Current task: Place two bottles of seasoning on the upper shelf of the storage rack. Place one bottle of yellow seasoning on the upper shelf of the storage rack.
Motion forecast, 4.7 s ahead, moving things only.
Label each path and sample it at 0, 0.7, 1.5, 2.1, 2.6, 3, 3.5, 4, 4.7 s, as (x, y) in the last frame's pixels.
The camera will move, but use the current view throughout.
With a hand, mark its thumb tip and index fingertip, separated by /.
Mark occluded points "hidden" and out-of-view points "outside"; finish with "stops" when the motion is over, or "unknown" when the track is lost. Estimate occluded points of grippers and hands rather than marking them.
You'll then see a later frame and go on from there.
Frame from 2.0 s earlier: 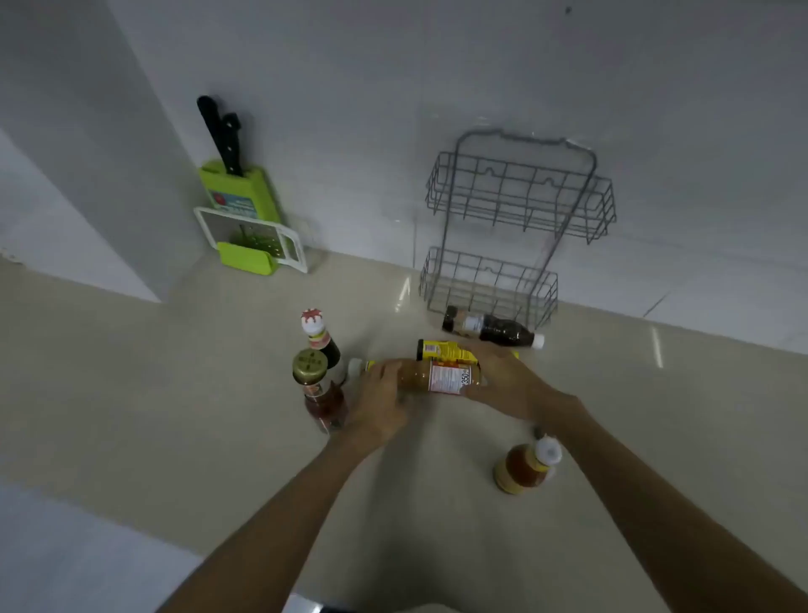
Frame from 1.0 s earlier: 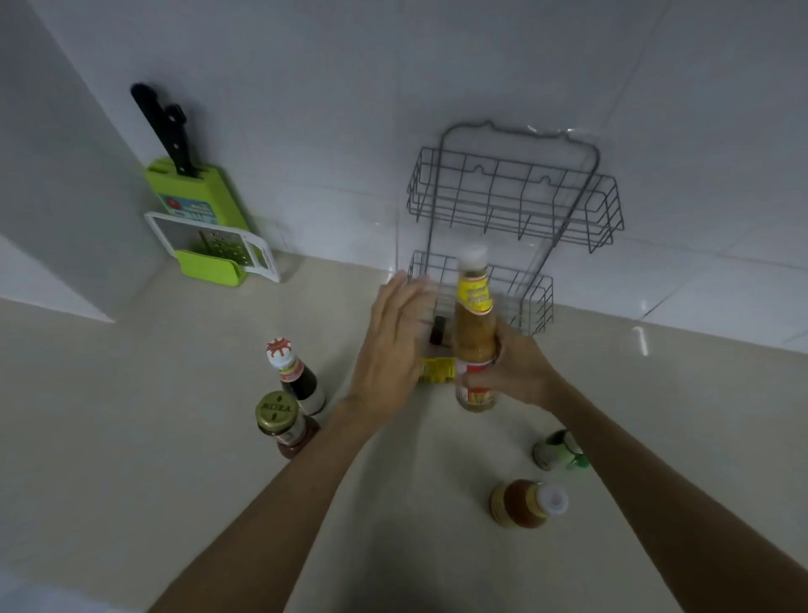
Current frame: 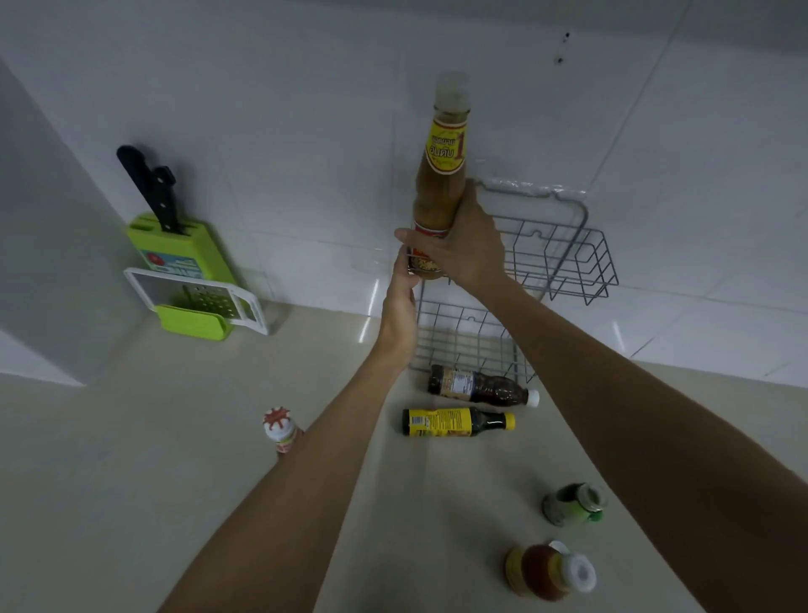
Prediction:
dark sauce bottle with white cap: (482, 388) (493, 383) (526, 349) (586, 203) (495, 212) (497, 222) stops
Maggi bottle with yellow label and cap: (456, 421) (456, 421) (456, 421) (456, 421) (456, 421) (456, 421) (474, 431) (592, 225) (508, 235)
left hand: (408, 266)/(414, 244) (477, 408)/(471, 368) (488, 409)/(476, 376) (444, 259)/(398, 215) (420, 205)/(428, 198) (440, 379)/(433, 352) (429, 456)/(443, 423) (442, 272)/(389, 233) (436, 263)/(407, 227)
right hand: (396, 230)/(450, 194) (533, 389)/(538, 404) (557, 312)/(565, 277) (545, 219)/(593, 168) (475, 228)/(485, 182) (525, 314)/(514, 298) (479, 412)/(477, 449) (570, 229)/(621, 202) (479, 253)/(515, 226)

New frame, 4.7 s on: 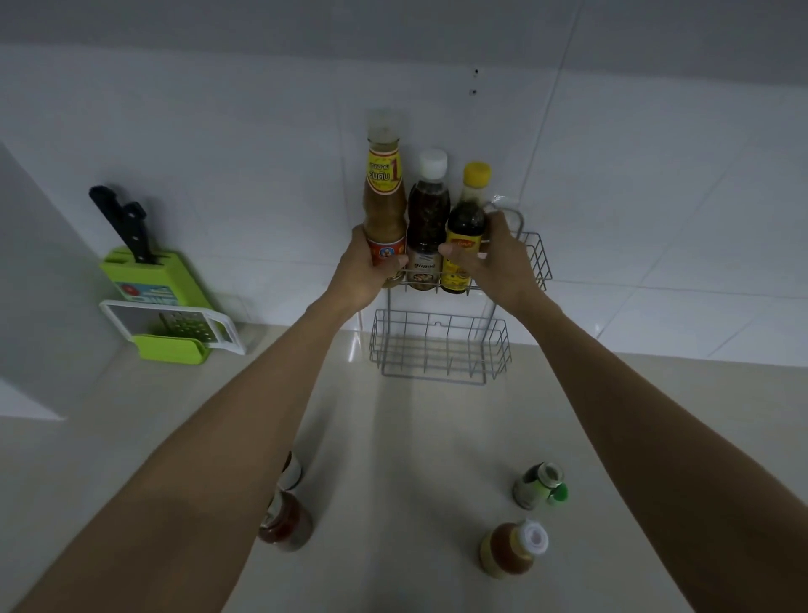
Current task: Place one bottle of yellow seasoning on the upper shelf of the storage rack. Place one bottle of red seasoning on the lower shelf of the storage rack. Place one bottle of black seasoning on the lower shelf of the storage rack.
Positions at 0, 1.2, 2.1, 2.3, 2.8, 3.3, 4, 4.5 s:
Maggi bottle with yellow label and cap: (465, 231) (488, 219) stops
red sauce bottle with gold cap: (283, 518) (244, 554) (375, 448) (380, 439) (402, 395) (410, 307) (393, 310) (388, 319)
left hand: (405, 259)/(380, 230) (319, 527)/(295, 488) (416, 456)/(404, 434) (414, 452)/(400, 430) (427, 451)/(406, 394) (397, 369)/(375, 331) (403, 378)/(382, 335) (369, 405)/(373, 369)
right hand: (440, 247)/(472, 224) (251, 478)/(269, 448) (393, 351)/(404, 361) (374, 374)/(405, 387) (394, 388)/(410, 355) (406, 321)/(419, 302) (389, 305)/(407, 293) (411, 331)/(416, 311)

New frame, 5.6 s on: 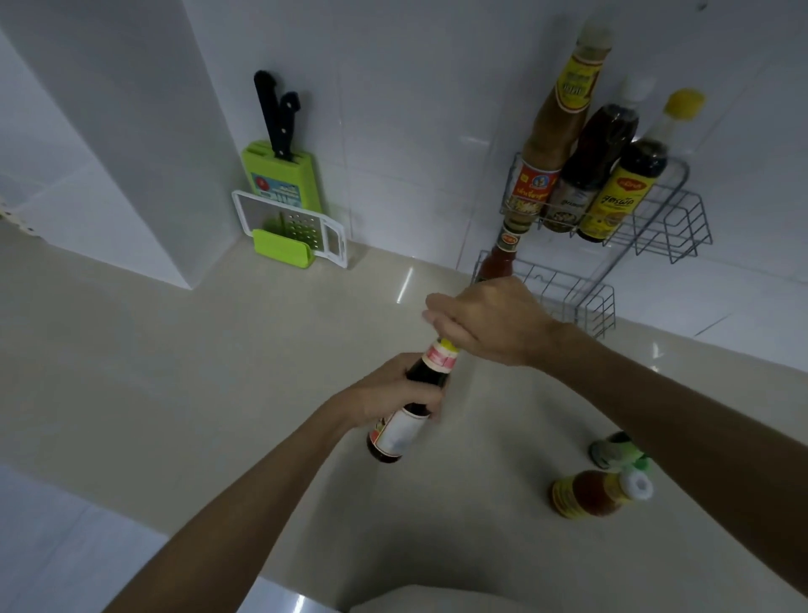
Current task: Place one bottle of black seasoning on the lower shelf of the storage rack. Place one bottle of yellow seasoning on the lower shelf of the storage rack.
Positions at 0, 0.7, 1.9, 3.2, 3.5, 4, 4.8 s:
small black sauce bottle with red and white cap: (414, 398) (429, 408) (483, 343) (528, 274) stops
white bottle cap: (604, 478) (604, 478) (604, 478) (604, 478) hidden hidden (666, 439)
left hand: (440, 409)/(440, 398) (457, 426)/(455, 412) (487, 382)/(480, 316) (494, 302)/(491, 256) (498, 331)/(498, 288) (547, 482)/(561, 431) (606, 518)/(600, 490)
right hand: (424, 321)/(448, 314) (461, 332)/(446, 325) (506, 279)/(510, 301) (522, 284)/(538, 266) (595, 332)/(583, 307) (632, 513)/(595, 478) (670, 450)/(657, 424)

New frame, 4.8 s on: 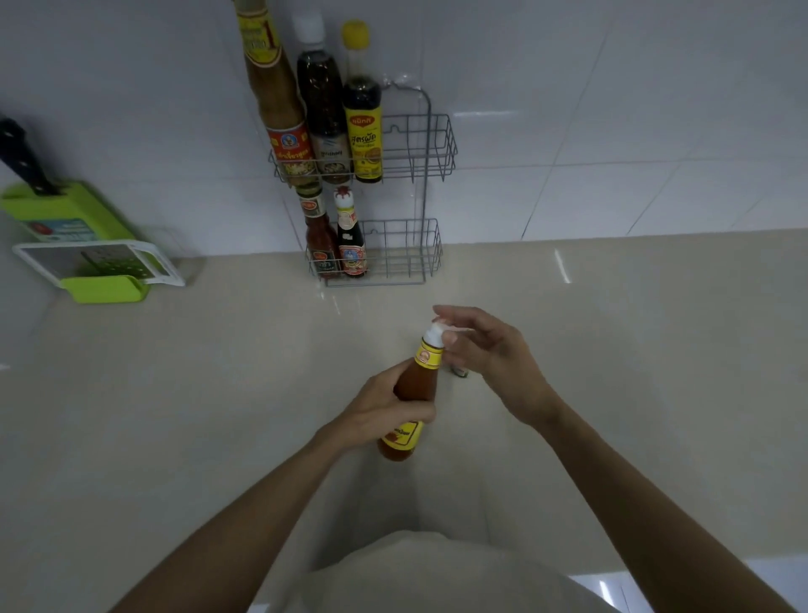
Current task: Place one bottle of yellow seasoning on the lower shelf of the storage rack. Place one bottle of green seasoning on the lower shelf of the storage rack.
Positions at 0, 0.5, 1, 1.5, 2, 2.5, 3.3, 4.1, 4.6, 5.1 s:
orange chili sauce bottle with yellow label: (413, 396) (385, 419) (388, 396) (375, 305) (375, 228) (429, 250) (378, 235) stops
small dark bottle with green label: (460, 369) (460, 369) (460, 369) (460, 369) (460, 369) (460, 369) (460, 369) (437, 339) (421, 359) (419, 362)
green bottle cap: (488, 358) (488, 358) (488, 358) (488, 358) hidden hidden (487, 355) (463, 299) (451, 315) (453, 322)
white bottle cap: (441, 330) (423, 355) (406, 292) (391, 238) (385, 212) (434, 215) (375, 199) stops
left hand: (431, 415)/(426, 394) (392, 445)/(414, 421) (405, 418)/(405, 393) (396, 365)/(379, 317) (335, 282)/(303, 243) (371, 283)/(363, 239) (445, 362)/(445, 321) (454, 351)/(455, 336) (429, 371)/(451, 360) (429, 372)/(450, 360)
right hand: (449, 338)/(438, 321) (414, 353)/(436, 356) (432, 319)/(436, 320) (359, 236)/(390, 248) (367, 231)/(379, 217) (421, 247)/(433, 239) (490, 379)/(478, 353) (470, 306)/(457, 291) (465, 325)/(442, 307) (442, 322)/(450, 316)

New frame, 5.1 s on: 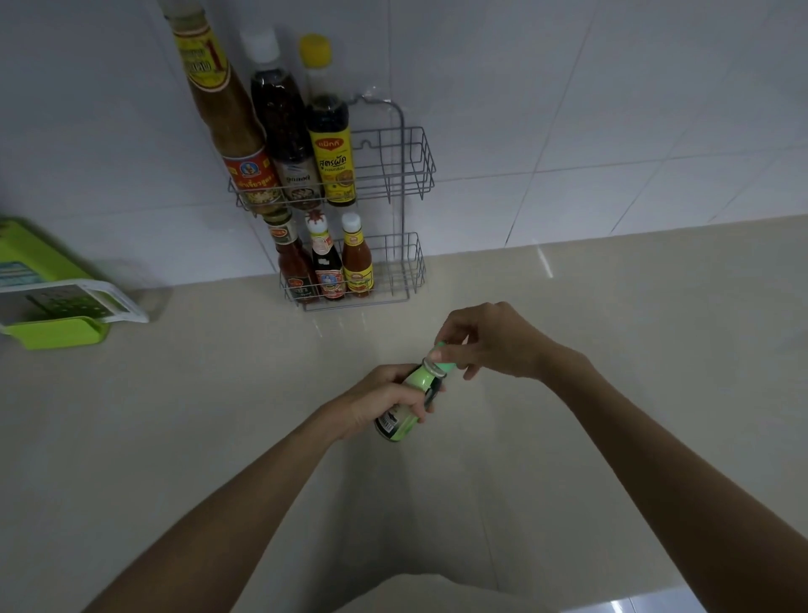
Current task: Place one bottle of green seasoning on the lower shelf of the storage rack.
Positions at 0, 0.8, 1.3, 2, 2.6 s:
small dark bottle with green label: (410, 398) (413, 387) (417, 371) (405, 312) (387, 260)
green bottle cap: (444, 360) (444, 353) (447, 343) (435, 279) (391, 240)
left hand: (421, 413)/(443, 395) (426, 402)/(438, 384) (431, 395)/(435, 360) (409, 349)/(387, 327) (376, 299)/(347, 259)
right hand: (432, 360)/(439, 349) (429, 342)/(430, 327) (425, 341)/(447, 335) (395, 309)/(418, 286) (383, 270)/(389, 246)

